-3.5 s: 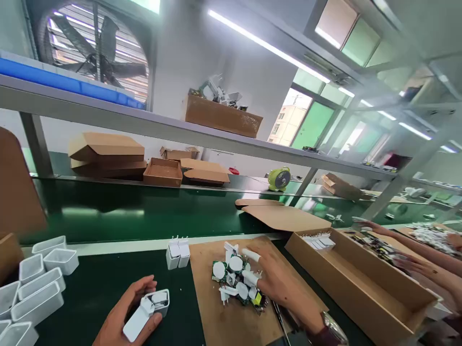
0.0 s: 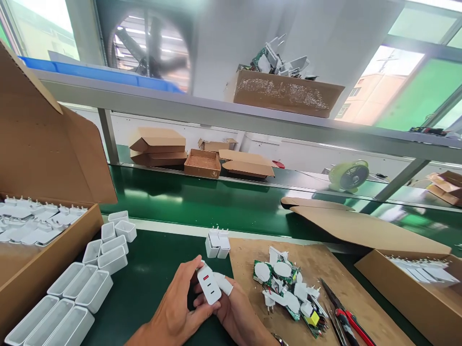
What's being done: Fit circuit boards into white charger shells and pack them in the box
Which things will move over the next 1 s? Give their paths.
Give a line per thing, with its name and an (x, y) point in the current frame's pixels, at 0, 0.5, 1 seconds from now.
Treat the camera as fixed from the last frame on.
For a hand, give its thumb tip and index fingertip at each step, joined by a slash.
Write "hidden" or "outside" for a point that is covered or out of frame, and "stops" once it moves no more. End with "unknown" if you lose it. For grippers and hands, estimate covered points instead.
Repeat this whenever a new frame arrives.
white charger shell: (209, 284) (193, 261) (206, 246)
left hand: (207, 297)/(200, 258) (197, 271)/(191, 248) (209, 253)/(205, 236)
right hand: (213, 274)/(200, 279) (227, 271)/(228, 253) unknown

